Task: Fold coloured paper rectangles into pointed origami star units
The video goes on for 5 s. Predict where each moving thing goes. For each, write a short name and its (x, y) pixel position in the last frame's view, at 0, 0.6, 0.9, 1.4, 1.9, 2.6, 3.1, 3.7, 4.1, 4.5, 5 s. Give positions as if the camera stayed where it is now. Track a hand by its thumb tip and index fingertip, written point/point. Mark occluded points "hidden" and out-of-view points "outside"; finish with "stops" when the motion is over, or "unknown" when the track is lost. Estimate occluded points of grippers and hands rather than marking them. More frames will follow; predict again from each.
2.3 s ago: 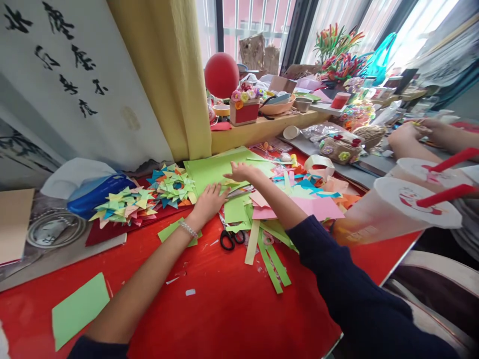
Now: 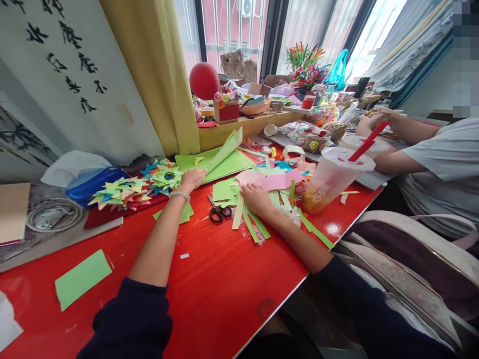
bunch of green paper offcuts: (243, 207) (243, 207) (250, 207) (253, 205) (264, 200) (255, 205) stops
green paper square: (182, 212) (182, 212) (182, 212) (182, 212) (182, 212) (177, 212) (177, 223) (174, 220) (177, 221) stops
left hand: (206, 179)/(202, 174) (223, 194)/(221, 188) (229, 194)/(232, 187) (219, 216)/(229, 204) (191, 202)/(209, 198) (149, 245)/(157, 226) (168, 250)/(174, 240) (159, 243)/(159, 244) (151, 240)/(153, 241) (158, 244)/(150, 236) (157, 243)/(145, 230)
right hand: (242, 190)/(243, 187) (244, 181)/(243, 172) (221, 225)/(226, 192) (252, 198)/(242, 190) (236, 207)/(235, 203) (166, 237)/(172, 242) (180, 231)/(175, 232) (171, 238)/(165, 224) (171, 239)/(172, 237) (175, 231)/(182, 227) (176, 232)/(178, 231)

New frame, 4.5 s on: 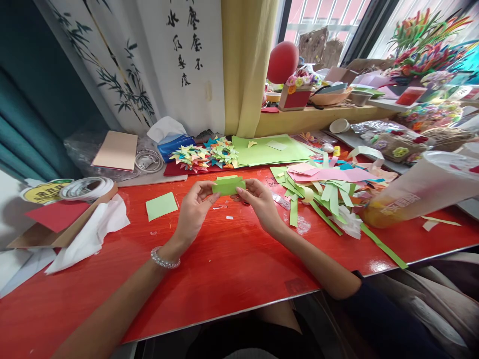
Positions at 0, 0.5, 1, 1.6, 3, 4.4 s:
green paper square: (228, 186) (227, 190) (228, 191) (228, 192) (218, 215) (229, 205)
left hand: (221, 194)/(215, 186) (220, 193)/(213, 181) (221, 194)/(214, 184) (222, 195)/(214, 184) (225, 200)/(221, 207) (230, 226)/(240, 230)
right hand: (238, 188)/(241, 188) (237, 189)/(237, 190) (237, 189)/(238, 192) (237, 189)/(238, 192) (224, 204)/(224, 210) (229, 201)/(236, 210)

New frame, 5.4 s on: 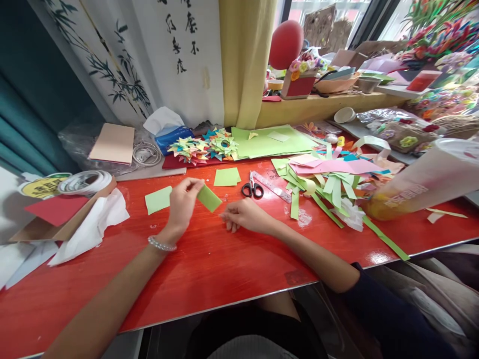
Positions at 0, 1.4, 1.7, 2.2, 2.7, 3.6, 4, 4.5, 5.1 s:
green paper square: (209, 198) (222, 211) stops
green paper square: (227, 177) (219, 185) (222, 185) (220, 182) (217, 188) (218, 195) stops
pale green paper square: (158, 200) (158, 200) (158, 200) (158, 200) (158, 200) (158, 200) (169, 199) (161, 192) (180, 198)
peach paper square: hidden hidden hidden hidden (300, 160) (232, 188) (201, 268) (197, 264) (196, 262)
left hand: (202, 181)/(204, 185) (214, 194)/(213, 172) (205, 195)/(214, 184) (211, 196)/(218, 189) (212, 196)/(216, 193) (186, 184)/(185, 178) (171, 200)/(170, 193) (156, 196)/(158, 188) (175, 198)/(166, 203)
right hand: (220, 216)/(227, 224) (233, 192)/(222, 190) (241, 176)/(232, 171) (297, 154)/(294, 156) (306, 162)/(304, 166) (248, 180)/(241, 183) (209, 283)/(209, 276) (207, 278)/(205, 274) (208, 277)/(205, 273)

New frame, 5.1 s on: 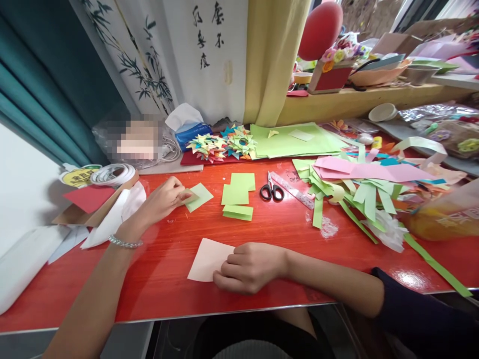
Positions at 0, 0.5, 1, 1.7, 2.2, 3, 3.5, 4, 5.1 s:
bunch of peach paper squares: hidden hidden hidden hidden hidden (325, 164) (307, 148) (228, 199) (224, 198)
pink paper squares: hidden hidden hidden hidden hidden (322, 162) (331, 142) (247, 196) (252, 196)
left hand: (192, 195)/(183, 198) (193, 198)/(184, 198) (232, 222)/(234, 206) (230, 220)/(234, 206) (225, 211)/(224, 196) (225, 209)/(224, 194) (225, 206)/(226, 192) (223, 201)/(216, 195) (216, 195)/(209, 184)
right hand: (222, 279)/(219, 275) (222, 288)/(224, 265) (259, 187)/(246, 187) (232, 252)/(229, 253) (316, 161)/(316, 151) (325, 168)/(327, 160) (327, 146)/(316, 153) (237, 209)/(231, 197) (241, 202)/(237, 197)

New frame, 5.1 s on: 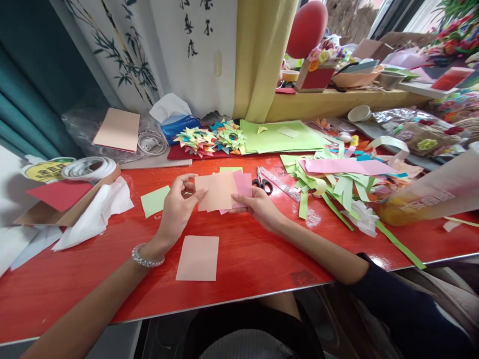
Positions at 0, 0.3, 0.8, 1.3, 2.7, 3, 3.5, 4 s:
bunch of peach paper squares: (214, 191) (215, 191) (216, 191) hidden (201, 184) (221, 197) (190, 190) (194, 196)
pink paper squares: (242, 188) (243, 188) (243, 188) (260, 174) (311, 164) stops
peach paper square: hidden hidden hidden (237, 172) (214, 184) (231, 198) (323, 162) (324, 163)
left hand: (206, 189)/(198, 178) (206, 190)/(206, 190) (206, 192)/(208, 188) unknown
right hand: (232, 195)/(227, 191) (233, 193)/(228, 190) (233, 192)/(228, 190) (248, 179)/(246, 179) (311, 162)/(325, 150) (246, 184)/(242, 188) (327, 158)/(333, 158) (277, 170)/(273, 158)

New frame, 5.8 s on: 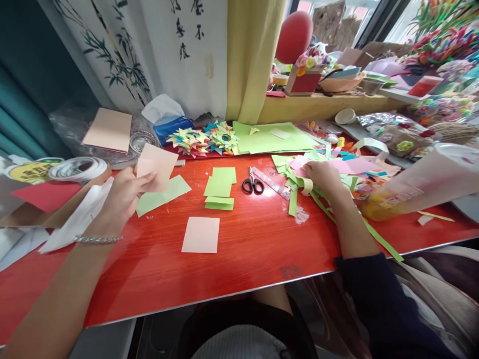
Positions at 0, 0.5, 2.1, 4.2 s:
bunch of peach paper squares: (156, 168) (160, 168) (147, 168) (192, 186)
peach paper square: hidden (307, 155) (267, 156) (212, 190)
left hand: (164, 174)/(158, 163) (151, 165)/(155, 162) (140, 168)/(137, 170) (186, 179)/(187, 180)
right hand: (305, 166)/(305, 172) (318, 147)/(311, 144) (283, 157)/(279, 159) (307, 147)/(301, 148)

